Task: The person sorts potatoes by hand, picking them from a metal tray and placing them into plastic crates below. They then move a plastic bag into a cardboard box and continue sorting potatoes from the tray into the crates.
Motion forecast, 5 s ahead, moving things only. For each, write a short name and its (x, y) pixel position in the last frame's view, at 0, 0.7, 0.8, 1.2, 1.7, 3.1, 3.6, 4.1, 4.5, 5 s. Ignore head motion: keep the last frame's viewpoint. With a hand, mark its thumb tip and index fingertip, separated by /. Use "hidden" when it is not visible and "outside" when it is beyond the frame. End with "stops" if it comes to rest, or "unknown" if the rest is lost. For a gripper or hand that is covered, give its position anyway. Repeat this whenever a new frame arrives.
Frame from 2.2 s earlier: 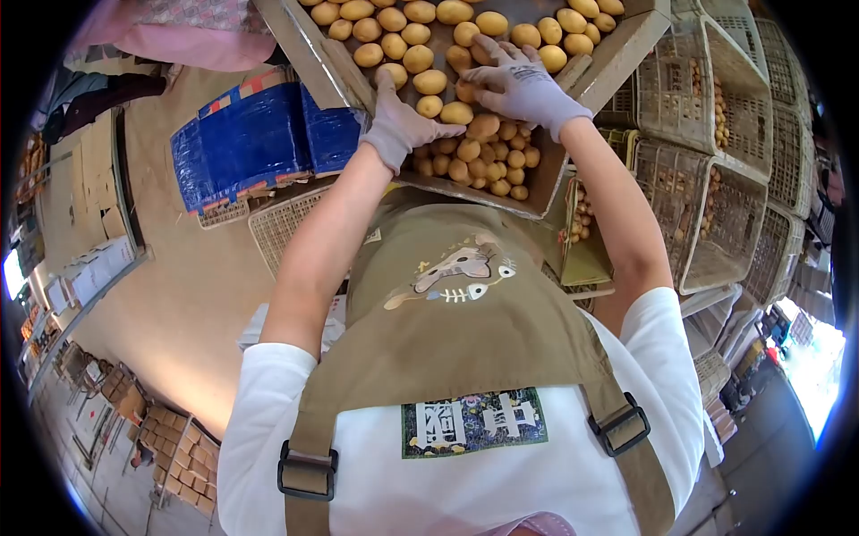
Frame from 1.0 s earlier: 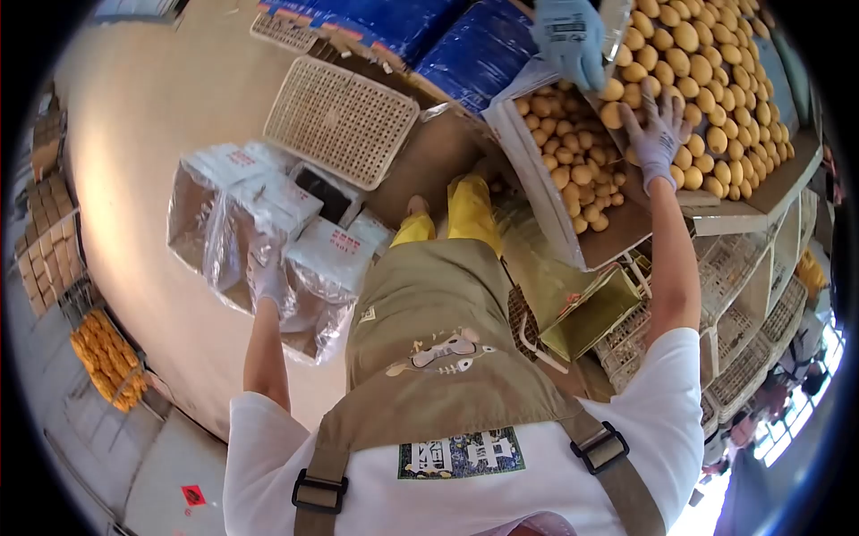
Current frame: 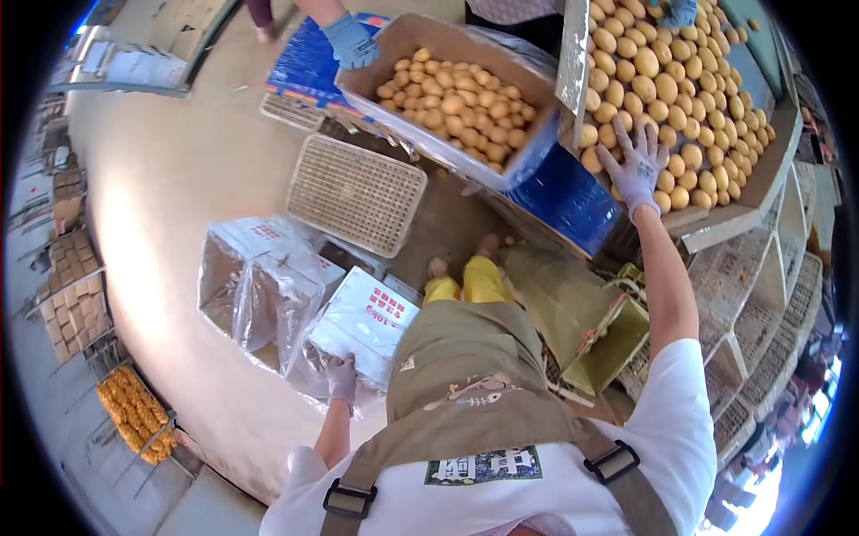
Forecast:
white cardboard box with plastic liner: (356, 335) (439, 176) (457, 151) (487, 169) (502, 166) (563, 224) stops
left hand: (350, 354)/(348, 361) (474, 248)/(462, 247) (504, 242)/(497, 241) (588, 244)/(583, 237) (456, 107)/(441, 81) (588, 131)/(609, 165) (594, 126)/(629, 154) (588, 127)/(611, 157) (605, 150)/(607, 158) (582, 126)/(604, 162)
right hand: (601, 150)/(616, 119) (604, 149)/(620, 116) (604, 149)/(619, 116) (603, 147)/(617, 114) (606, 145)/(619, 115) (660, 199)/(667, 193) (696, 209)/(721, 192) (672, 201)/(683, 182) (642, 182)/(655, 159) (625, 186)/(638, 157)

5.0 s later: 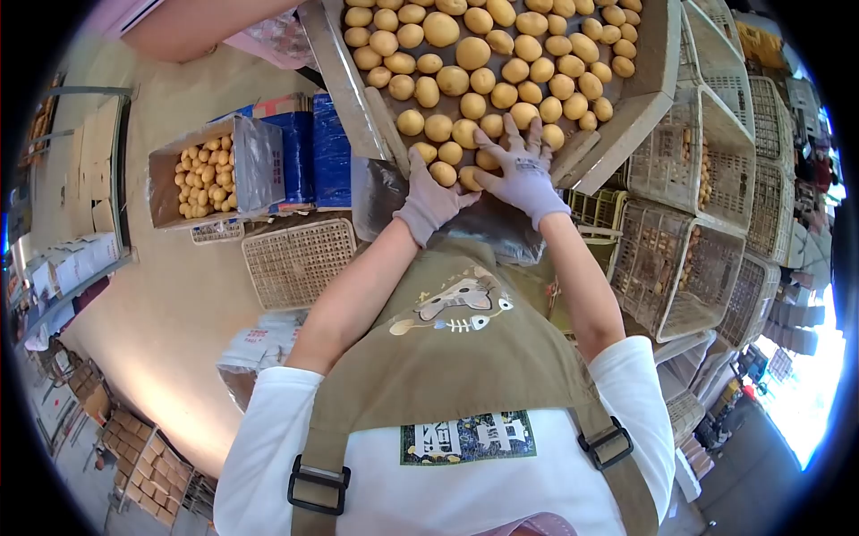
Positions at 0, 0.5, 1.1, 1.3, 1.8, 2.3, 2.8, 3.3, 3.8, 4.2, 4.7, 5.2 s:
large round yellow potato: (440, 29) (440, 29) (440, 29) (440, 29) (440, 29) (440, 29) (440, 29) (440, 29) (458, 117) (686, 337) hidden hidden
right hand: (480, 177)/(481, 135) (500, 153)/(502, 125) (418, 95)/(415, 76) (435, 104)/(428, 85) (466, 99)/(456, 77) (401, 92)/(403, 69) (568, 177)/(579, 150) (487, 139)/(493, 126) (467, 133)/(477, 96) (692, 345)/(686, 321) (582, 96)/(600, 81) (450, 146)/(457, 116)

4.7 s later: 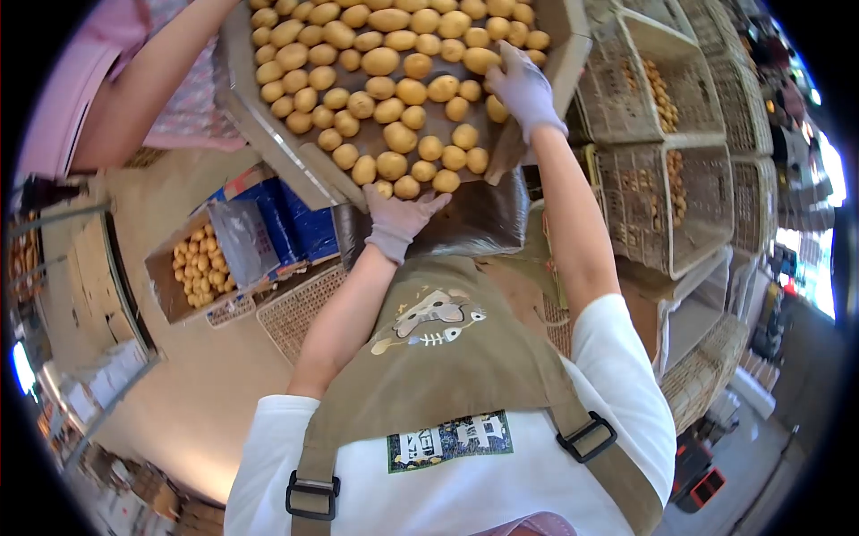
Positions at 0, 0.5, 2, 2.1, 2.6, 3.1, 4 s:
large round yellow potato: (400, 137) hidden hidden hidden (423, 171) (432, 183) (713, 279)
right hand: (494, 73)/(507, 51) (391, 170)/(390, 139) (390, 181)/(383, 157) (390, 181)/(386, 158) (428, 186)/(419, 147) (445, 160)/(422, 161) (713, 268)/(711, 252)

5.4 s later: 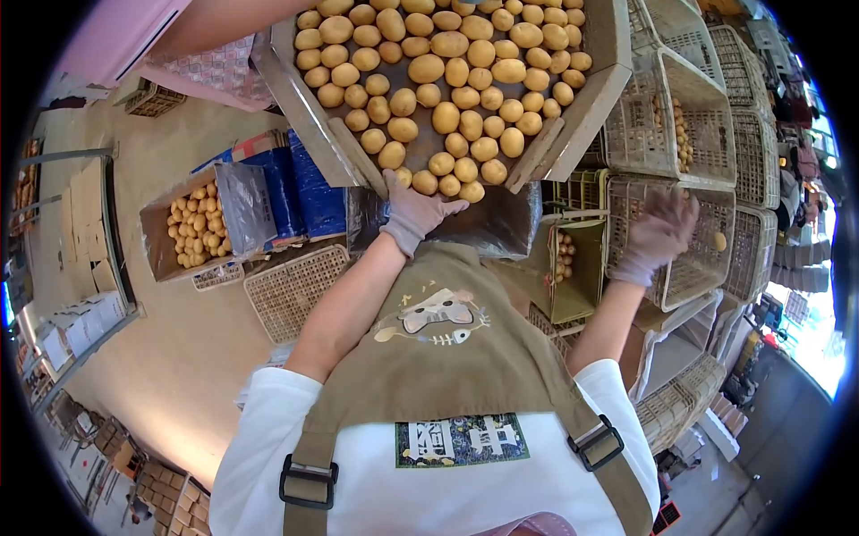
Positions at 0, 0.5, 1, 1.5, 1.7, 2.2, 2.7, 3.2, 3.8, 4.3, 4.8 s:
large oval yellow potato: (425, 68) (425, 68) (425, 68) (425, 68) (425, 68) (463, 91) (822, 351) hidden hidden hidden hidden
yellow potato: hidden hidden (423, 95) (692, 346) hidden hidden hidden hidden hidden hidden hidden
large yellow potato: hidden hidden hidden hidden hidden (518, 61) (518, 61) (518, 61) (518, 61) (514, 146) hidden
left hand: (394, 162)/(438, 153) (410, 175)/(424, 169) (382, 162)/(431, 155) (380, 161)/(437, 153) (381, 160)/(436, 152) (378, 159)/(430, 148) (379, 155)/(436, 147) (382, 158)/(430, 148) (382, 163)/(432, 151) (383, 158)/(440, 147) (381, 154)/(439, 145)
right hand: (677, 201)/(667, 182) (473, 148)/(478, 128) (418, 111)/(424, 81) (690, 296)/(702, 287) (606, 185)/(608, 167) (486, 85)/(480, 73) (803, 243)/(823, 258) (546, 160)/(546, 137) (490, 124)/(500, 100) (511, 167)/(522, 124) unknown

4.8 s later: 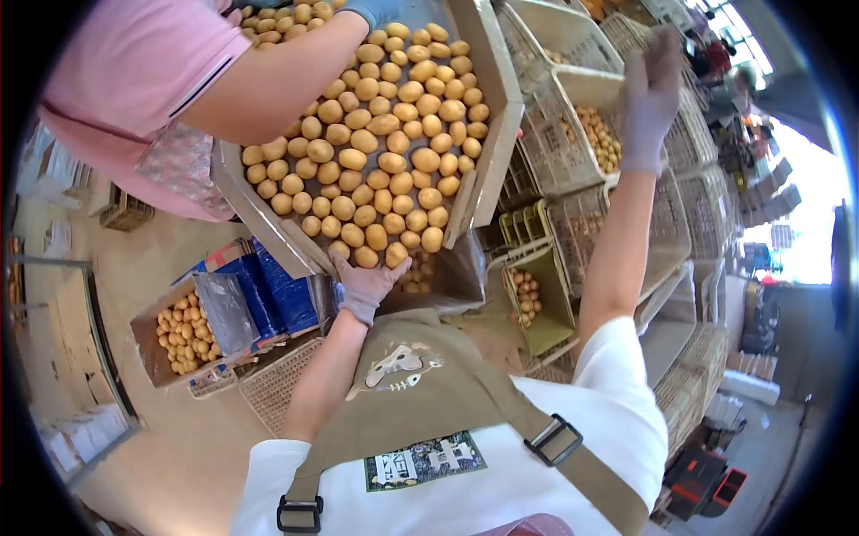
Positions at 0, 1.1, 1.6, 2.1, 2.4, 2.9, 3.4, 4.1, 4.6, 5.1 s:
left hand: (330, 244)/(377, 225) (375, 255)/(379, 230) (334, 249)/(373, 229) (406, 267)/(386, 231) (336, 254)/(370, 243) (337, 252)/(372, 241) (334, 253)/(376, 241) (336, 249)/(370, 230) (333, 250)/(371, 232) (356, 251)/(377, 241)
right hand: (637, 48)/(654, 28) (430, 255)/(418, 243) (424, 257)/(416, 243) (424, 257)/(414, 245) (400, 256)/(393, 229) (396, 243)/(387, 222) (333, 224)/(326, 207) (448, 152)/(444, 126) (515, 126)/(518, 109) (391, 234)/(386, 213)

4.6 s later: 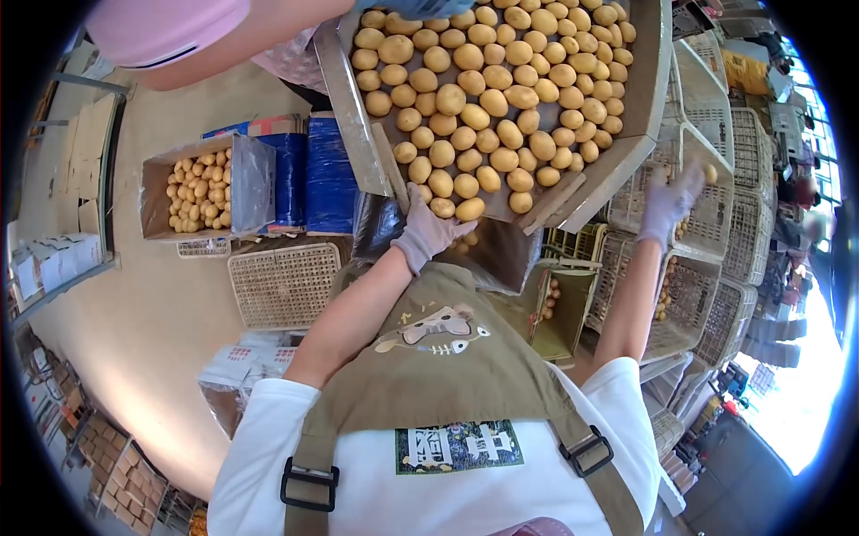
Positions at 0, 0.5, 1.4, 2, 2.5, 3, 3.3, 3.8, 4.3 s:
large yellow potato: (542, 145) (542, 145) (542, 145) (542, 145) (605, 231) hidden hidden hidden hidden
left hand: (411, 177)/(455, 177) (436, 190)/(457, 189) (422, 175)/(463, 177) (432, 173)/(469, 174) (414, 173)/(459, 174) (422, 175)/(464, 176) (435, 188)/(459, 175) (429, 175)/(467, 181) (429, 185)/(454, 185)
right hand: (650, 166)/(662, 153) (482, 193)/(488, 169) (662, 297)/(656, 284) (554, 187)/(557, 177) (591, 243)/(608, 211) (648, 303)/(652, 291) (518, 225)/(524, 206) (515, 230)/(521, 227) (502, 219)/(510, 199)

